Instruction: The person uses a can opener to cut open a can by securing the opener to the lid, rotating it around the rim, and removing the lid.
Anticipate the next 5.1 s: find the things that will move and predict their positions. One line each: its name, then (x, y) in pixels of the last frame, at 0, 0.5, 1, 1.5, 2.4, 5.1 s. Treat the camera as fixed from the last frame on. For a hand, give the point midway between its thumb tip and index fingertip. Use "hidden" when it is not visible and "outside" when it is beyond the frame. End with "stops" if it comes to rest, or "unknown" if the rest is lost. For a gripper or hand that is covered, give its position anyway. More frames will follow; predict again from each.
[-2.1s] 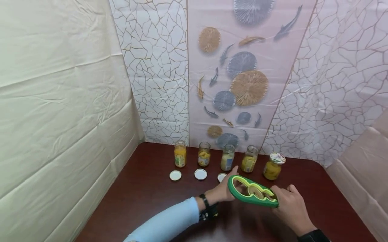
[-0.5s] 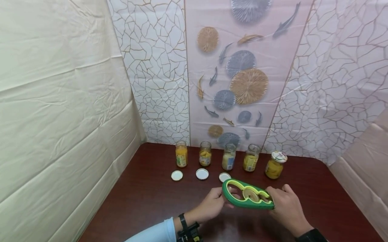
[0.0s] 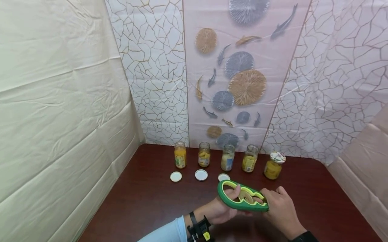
green and yellow jar opener: (244, 197) (244, 199) (244, 198) (258, 196) (264, 196) (258, 187)
gold jar lid with white inside: (246, 198) (245, 199) (241, 200) (231, 205) (234, 203) hidden
left hand: (252, 187) (251, 189) (247, 189) (240, 194) (242, 204) unknown
right hand: (260, 198) (261, 199) (264, 198) (277, 200) (285, 204) (274, 192)

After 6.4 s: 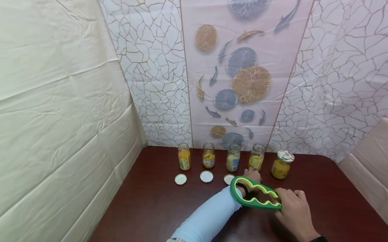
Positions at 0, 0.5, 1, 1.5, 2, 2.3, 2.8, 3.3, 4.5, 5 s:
green and yellow jar opener: (256, 194) (254, 195) (253, 196) (253, 197) (252, 197) (255, 195) (284, 186) (281, 176) (280, 160) (286, 155)
left hand: (264, 186) (264, 186) (265, 185) (265, 183) (265, 182) (265, 183) (253, 189) (239, 190) (252, 196) (264, 189)
right hand: (276, 195) (275, 196) (272, 196) (273, 197) (273, 198) (276, 195) (302, 194) (295, 182) (291, 166) (303, 166)

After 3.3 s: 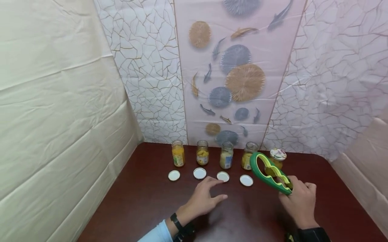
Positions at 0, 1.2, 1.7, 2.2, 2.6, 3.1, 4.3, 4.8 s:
green and yellow jar opener: (272, 174) (271, 159) (277, 153) (279, 150) (280, 148) (279, 149) (261, 153) (255, 155)
white patterned jar lid: (278, 154) (278, 154) (278, 154) (278, 154) (278, 154) (273, 154) (249, 161) (249, 159)
wide glass jar of yellow fruit: (276, 163) (276, 163) (276, 163) (276, 163) (276, 163) (274, 164) (244, 174) (241, 170)
left hand: (230, 187) (242, 193) (254, 186) (275, 167) (277, 165) (278, 163) (249, 171) (246, 168)
right hand: (285, 181) (281, 165) (293, 164) (297, 170) (296, 170) (294, 171) (282, 171) (277, 168)

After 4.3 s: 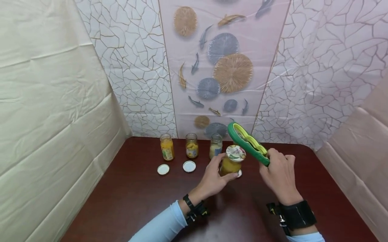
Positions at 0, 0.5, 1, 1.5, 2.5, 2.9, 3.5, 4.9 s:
green and yellow jar opener: (249, 145) (243, 147) (237, 150) (236, 152) (234, 153) (233, 156) (231, 158) (229, 162)
white patterned jar lid: (236, 153) (235, 151) (236, 150) (236, 152) (235, 154) (234, 156) (233, 159) (230, 162)
wide glass jar of yellow fruit: (231, 165) (228, 161) (227, 163) (227, 163) (227, 167) (226, 170) (225, 174) (223, 179)
left hand: (237, 162) (234, 159) (234, 159) (234, 160) (234, 165) (233, 168) (230, 171) (228, 173)
right hand: (269, 161) (264, 159) (261, 157) (262, 160) (260, 166) (261, 167) (254, 167) (254, 170)

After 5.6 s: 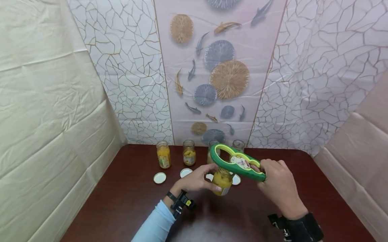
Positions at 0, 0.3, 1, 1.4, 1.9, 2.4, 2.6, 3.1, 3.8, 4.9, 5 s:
green and yellow jar opener: (238, 163) (245, 159) (254, 155) (253, 155) (255, 154) (252, 155) (253, 154) (252, 155) (240, 161) (229, 168) (228, 168)
white patterned jar lid: (240, 163) (247, 159) (255, 155) (254, 155) (257, 154) (254, 155) (255, 154) (253, 155) (241, 161) (230, 168) (229, 168)
wide glass jar of yellow fruit: (222, 182) (227, 178) (254, 174) (255, 172) (258, 170) (260, 167) (259, 167) (257, 161) stops
left hand: (227, 179) (232, 175) (259, 166) (260, 163) (262, 163) (264, 163) (265, 162) (245, 168) (229, 169) (233, 160) (234, 161)
right hand: (262, 173) (271, 172) (283, 173) (283, 174) (286, 173) (282, 172) (282, 172) (279, 173) (266, 174) (257, 177) (256, 177)

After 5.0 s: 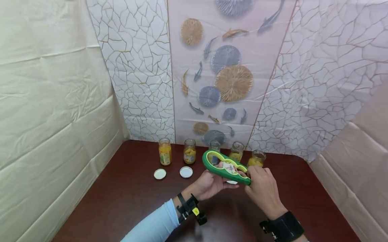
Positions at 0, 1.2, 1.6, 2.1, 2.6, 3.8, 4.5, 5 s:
green and yellow jar opener: (227, 168) (252, 168) (256, 169) (278, 169) (283, 170) (290, 173) (288, 176) (289, 177)
white patterned jar lid: (229, 168) (216, 176) (226, 183) (238, 193) (248, 200) (259, 184) stops
left hand: (233, 161) (222, 173) (234, 182) (243, 195) (252, 203) (262, 185) stops
right hand: (254, 178) (273, 182) (277, 183) (297, 190) (304, 190) (311, 194) stops

